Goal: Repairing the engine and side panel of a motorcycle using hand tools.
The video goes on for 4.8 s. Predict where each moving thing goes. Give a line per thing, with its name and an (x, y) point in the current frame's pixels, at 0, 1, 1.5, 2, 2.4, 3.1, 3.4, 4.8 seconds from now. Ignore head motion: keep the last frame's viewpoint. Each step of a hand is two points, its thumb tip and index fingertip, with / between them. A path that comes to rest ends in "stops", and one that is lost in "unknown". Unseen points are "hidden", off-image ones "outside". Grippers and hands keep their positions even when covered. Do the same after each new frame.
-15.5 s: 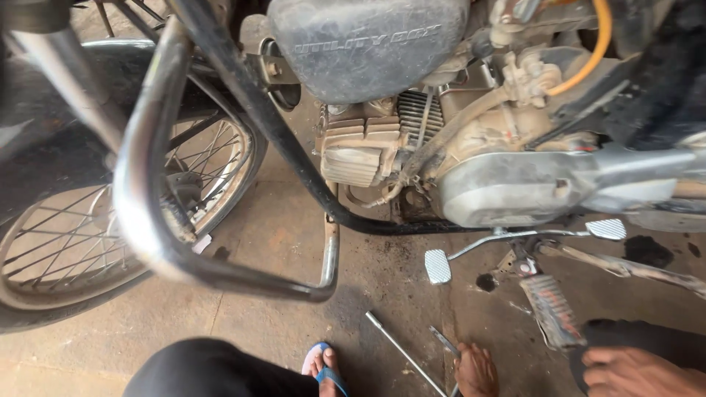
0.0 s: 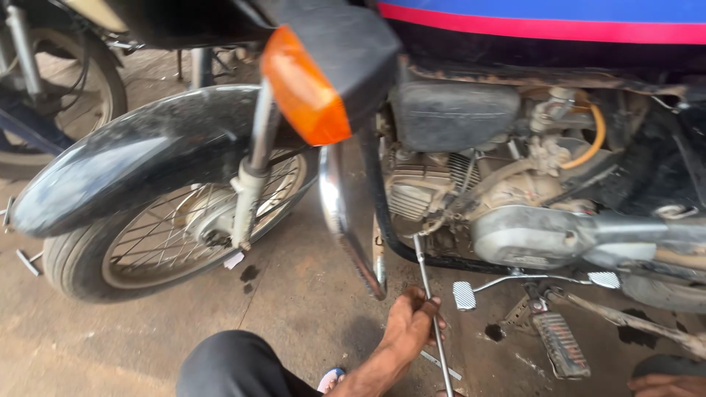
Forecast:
long T-handle socket wrench: (434, 320) (516, 310) (552, 323) (601, 301) (604, 297) (581, 328) (568, 339) (465, 369)
small flat steel spanner: (439, 363) hidden hidden hidden hidden hidden hidden (497, 374)
left hand: (433, 301)/(435, 305) (514, 307)/(512, 314) (552, 336)/(546, 325) (607, 293)/(587, 265) (607, 295)/(590, 264) (574, 324)/(569, 313) (575, 329)/(569, 309) (508, 346)/(488, 331)

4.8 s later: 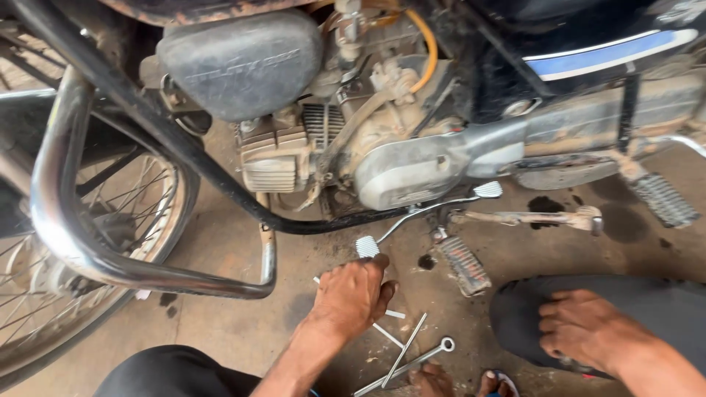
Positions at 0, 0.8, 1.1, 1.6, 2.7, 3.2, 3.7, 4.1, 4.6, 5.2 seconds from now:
small flat steel spanner: (392, 313) hidden hidden (339, 285) hidden hidden (352, 78) (318, 133) (306, 147) (304, 137)
left hand: (391, 286)/(375, 278) (348, 287)/(336, 264) (341, 282)/(336, 263) (330, 283)/(321, 269) (351, 151)/(344, 158) (355, 84)/(376, 90) (350, 89)/(346, 104) (324, 146)/(313, 145) (307, 149)/(307, 140) (308, 177)/(313, 163)
right hand: (558, 355)/(547, 346) (543, 258)/(529, 261) (523, 236)/(510, 235) (528, 239)/(518, 230) (506, 278)/(506, 260) (476, 285)/(478, 266) (481, 280)/(479, 268) (376, 176)/(376, 168) (335, 104)/(343, 103) (368, 161)/(364, 152)

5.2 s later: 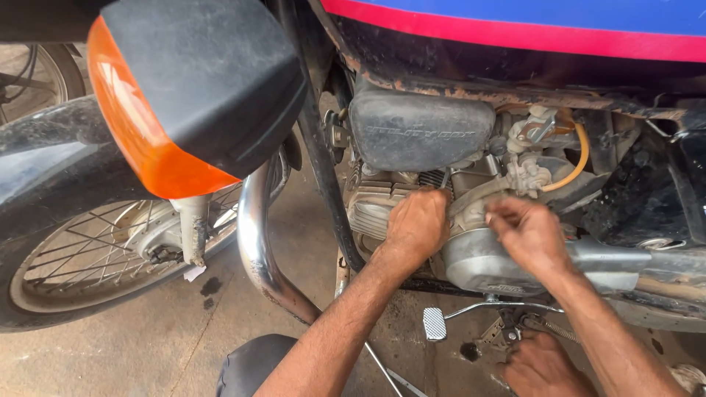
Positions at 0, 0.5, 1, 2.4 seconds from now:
left hand: (437, 217)/(444, 206) (428, 223)/(430, 219) (423, 224)/(431, 215) (422, 229)/(424, 213)
right hand: (492, 220)/(488, 210) (481, 228)/(483, 219) (498, 263)/(513, 242) outside

